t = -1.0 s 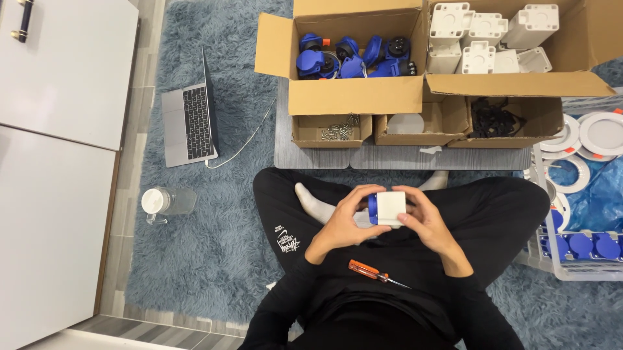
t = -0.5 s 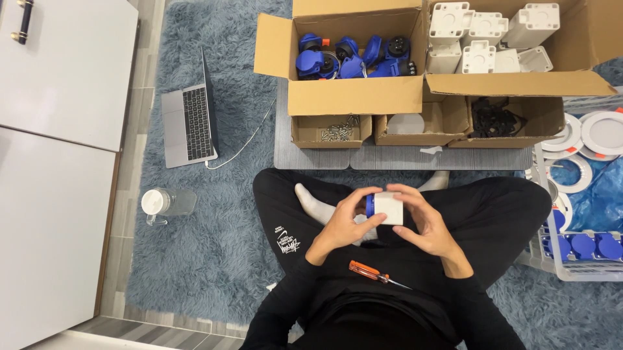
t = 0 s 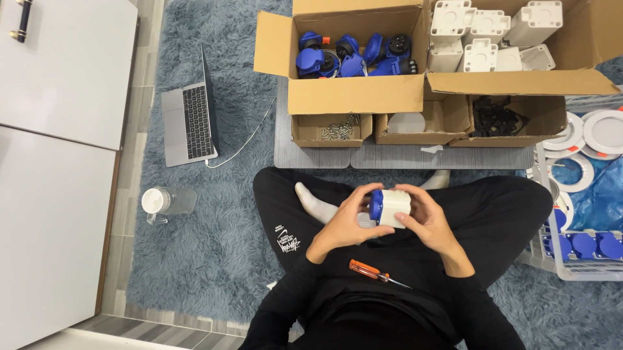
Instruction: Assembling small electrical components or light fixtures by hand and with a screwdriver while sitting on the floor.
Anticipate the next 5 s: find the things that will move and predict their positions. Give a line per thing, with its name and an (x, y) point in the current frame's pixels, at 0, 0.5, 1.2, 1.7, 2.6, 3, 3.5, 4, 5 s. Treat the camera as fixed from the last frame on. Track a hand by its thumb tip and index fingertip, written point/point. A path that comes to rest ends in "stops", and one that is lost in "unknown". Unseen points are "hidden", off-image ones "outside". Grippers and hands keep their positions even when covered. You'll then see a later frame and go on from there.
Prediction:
white socket housing with blue cap: (390, 208) (387, 209) (389, 208) (388, 207) (404, 205) (512, 178) (610, 157) (573, 214) (560, 216)
left hand: (390, 232)/(381, 186) (387, 223)/(384, 193) (388, 228)/(383, 188) (388, 229)/(382, 188) (388, 218)/(385, 189) (381, 214)/(380, 197) (377, 210)/(376, 193) (386, 215)/(389, 198) (402, 65)/(400, 51)
right hand: (395, 217)/(398, 187) (392, 225)/(392, 195) (401, 215)/(397, 190) (404, 208)/(399, 181) (398, 222)/(399, 189) (493, 193)/(517, 163) (586, 163)/(618, 149) (564, 218)/(580, 206) (502, 178)/(510, 175)

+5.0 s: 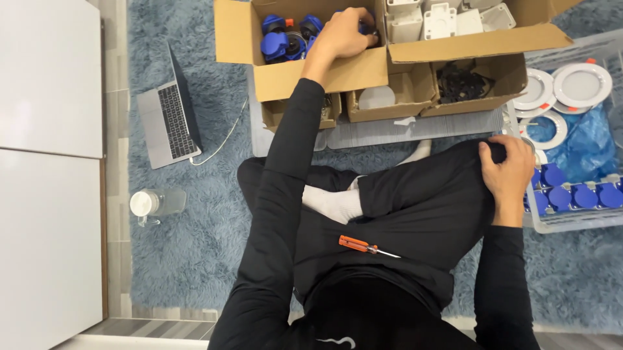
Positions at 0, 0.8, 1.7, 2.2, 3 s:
blue socket insert with black terminal block: (365, 27) (373, 160) (366, 152) (368, 151) (364, 146)
left hand: (372, 40)/(368, 24) (376, 181)/(373, 147) (378, 165)/(364, 141) (376, 167)/(360, 143) (359, 166)/(364, 163)
right hand: (484, 147)/(493, 143) (470, 107)/(471, 94) unknown

